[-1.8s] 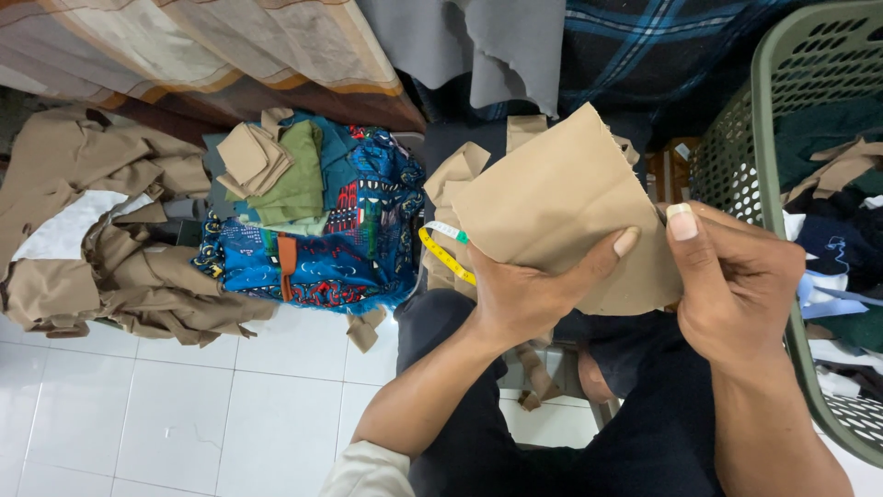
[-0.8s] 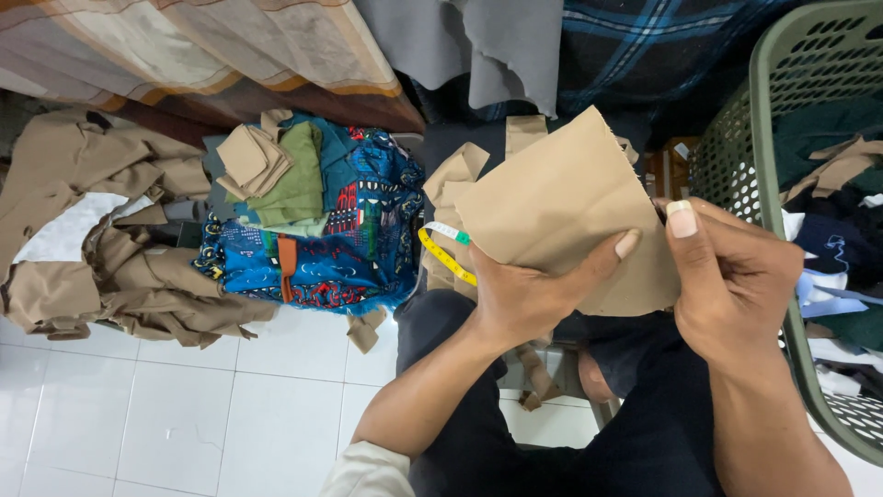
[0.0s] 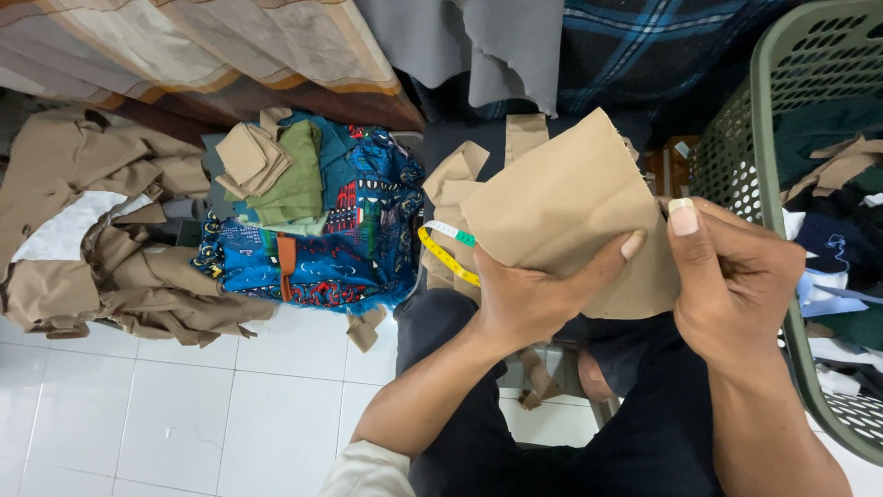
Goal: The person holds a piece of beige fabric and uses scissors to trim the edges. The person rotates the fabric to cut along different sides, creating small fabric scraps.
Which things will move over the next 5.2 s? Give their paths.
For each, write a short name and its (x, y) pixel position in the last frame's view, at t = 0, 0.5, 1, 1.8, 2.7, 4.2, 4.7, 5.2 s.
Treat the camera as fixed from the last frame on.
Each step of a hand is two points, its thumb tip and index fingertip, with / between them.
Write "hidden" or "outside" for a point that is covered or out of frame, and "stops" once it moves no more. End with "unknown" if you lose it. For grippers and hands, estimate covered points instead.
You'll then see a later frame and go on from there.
beige fabric piece: (571, 214) (572, 214) (573, 215) (574, 217) (543, 199) (566, 210) stops
small dark metal scissors: (664, 206) (663, 204) (665, 205) (663, 206) (672, 247) (645, 203) (647, 202) (666, 223)
left hand: (634, 238)/(609, 203) (635, 236)/(609, 205) (634, 238)/(609, 204) (635, 238)/(606, 202) (582, 205)/(551, 176) (613, 224)/(569, 217) stops
right hand: (680, 206)/(714, 288) (680, 203)/(710, 286) (685, 204)/(713, 286) (681, 205)/(716, 287) (626, 237)/(635, 236) (658, 209)/(629, 224) (660, 204)/(638, 200) (692, 198)/(666, 236)

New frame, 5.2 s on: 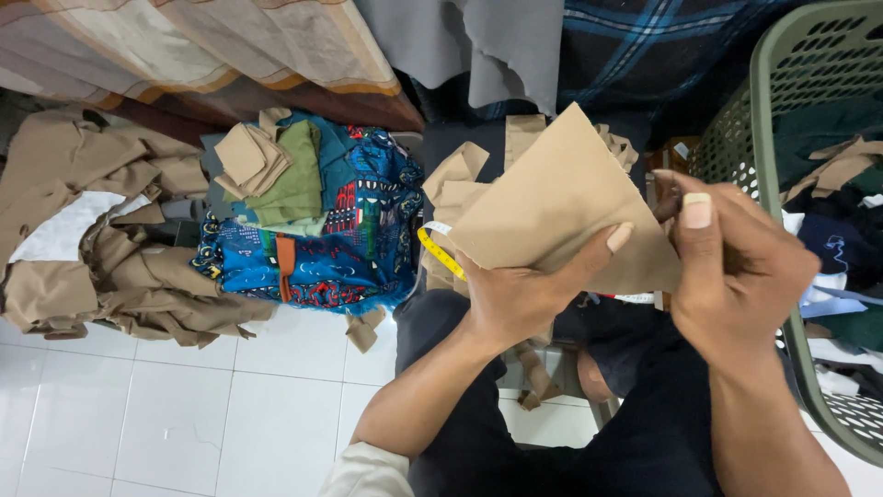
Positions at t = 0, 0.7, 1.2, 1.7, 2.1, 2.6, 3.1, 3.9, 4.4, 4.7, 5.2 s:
beige fabric piece: (566, 207) (549, 201) (549, 203) (583, 227) (580, 229) (573, 225) (540, 213) (488, 221) (488, 226) (494, 231) (493, 232)
small dark metal scissors: (668, 225) (656, 222) (657, 219) (668, 221) (662, 222) (658, 223) (629, 233) (593, 244) (598, 223) stops
left hand: (616, 230)/(575, 220) (602, 224)/(577, 198) (605, 226)/(570, 205) (621, 238)/(602, 217) (618, 240)/(599, 224) (625, 243)/(609, 219) (592, 234)/(586, 206) (541, 242)/(543, 220) (539, 247)/(548, 220) stops
right hand: (694, 200)/(667, 238) (658, 237)/(654, 208) (666, 235)/(653, 207) (688, 221)/(668, 247) (682, 230)/(653, 211) (665, 246)/(660, 206) (629, 245)/(636, 198) (579, 247)/(604, 200) (588, 254)/(606, 214) (590, 243)/(610, 211) (592, 243)/(608, 216)

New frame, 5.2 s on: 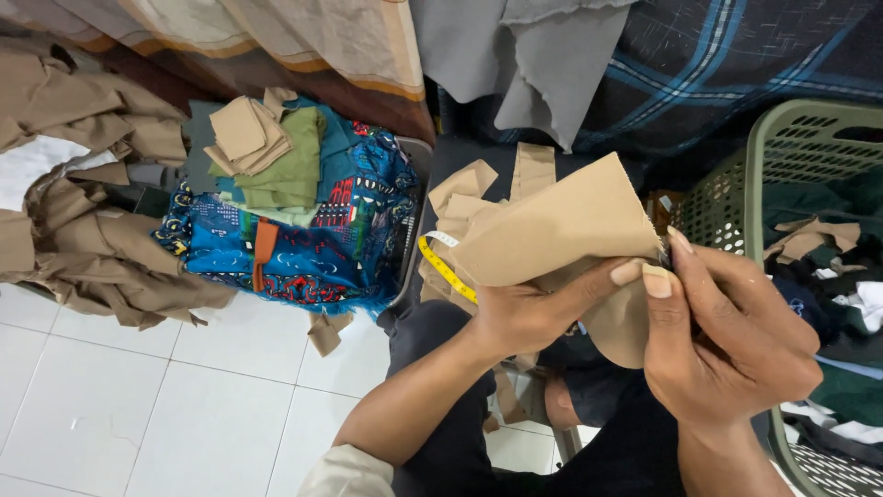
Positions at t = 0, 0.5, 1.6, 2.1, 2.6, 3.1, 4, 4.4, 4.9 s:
beige fabric piece: (577, 246) (576, 245) (570, 219) (572, 220) (576, 225) (578, 227) stops
left hand: (628, 272)/(632, 246) (630, 268)/(633, 244) (617, 242)/(588, 212) (623, 250)/(611, 218) (628, 257)/(625, 225) (632, 263)/(630, 230) (636, 265)/(636, 240) (640, 269)/(642, 245) (640, 268)/(638, 248)
right hand: (658, 269)/(675, 247) (660, 265)/(672, 247) (685, 261)/(678, 215) (668, 267)/(680, 233) (670, 274)/(679, 240) stops

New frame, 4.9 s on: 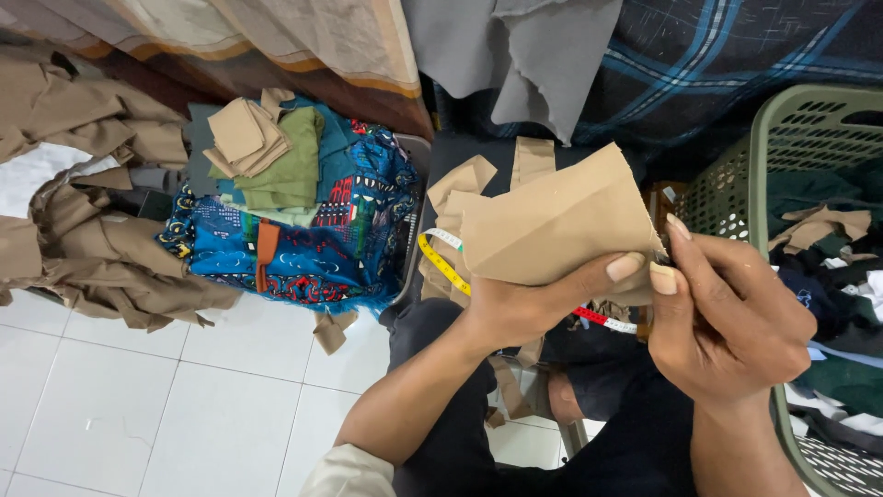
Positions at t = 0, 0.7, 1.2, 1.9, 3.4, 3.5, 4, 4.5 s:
beige fabric piece: (567, 228) (567, 232) (568, 232) (569, 233) (571, 237) (571, 237) (573, 236) (587, 222)
small dark metal scissors: (666, 250) (665, 249) (665, 249) (665, 246) (669, 248) (668, 245) (700, 266) (720, 230)
right hand: (662, 269)/(674, 235) (667, 267)/(672, 233) (666, 259)/(671, 230) (666, 259)/(674, 228) (674, 262)/(672, 233) (677, 254)/(671, 233) (652, 262)/(684, 217) (723, 215)/(712, 177)

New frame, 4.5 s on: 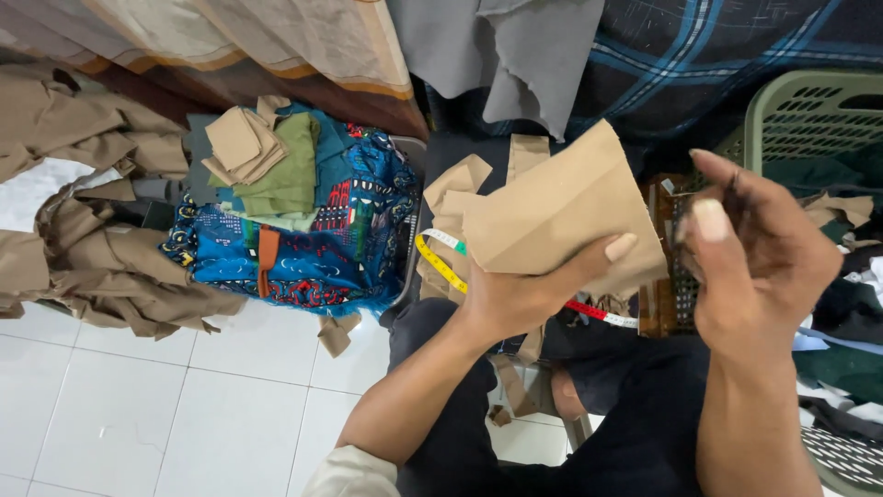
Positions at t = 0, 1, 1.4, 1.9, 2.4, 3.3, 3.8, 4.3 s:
beige fabric piece: (568, 218) (574, 224) (575, 228) (575, 228) (575, 231) (576, 233) (579, 235) (584, 238)
small dark metal scissors: (701, 221) (663, 222) (664, 224) (662, 225) (662, 223) (665, 223) (664, 225) (707, 251)
left hand: (609, 251)/(601, 225) (607, 256)/(616, 239) (605, 258)/(619, 247) (616, 251)/(612, 234) (601, 263)/(620, 250) (602, 271)/(622, 255) (609, 272)/(625, 259) (626, 273)/(614, 239)
right hand: (702, 206)/(692, 169) (681, 216)/(671, 274) (682, 219)/(667, 275) (680, 218)/(660, 263) (678, 219)/(662, 267) (685, 223)/(678, 288) (682, 224)/(681, 295) (659, 232)/(669, 250)

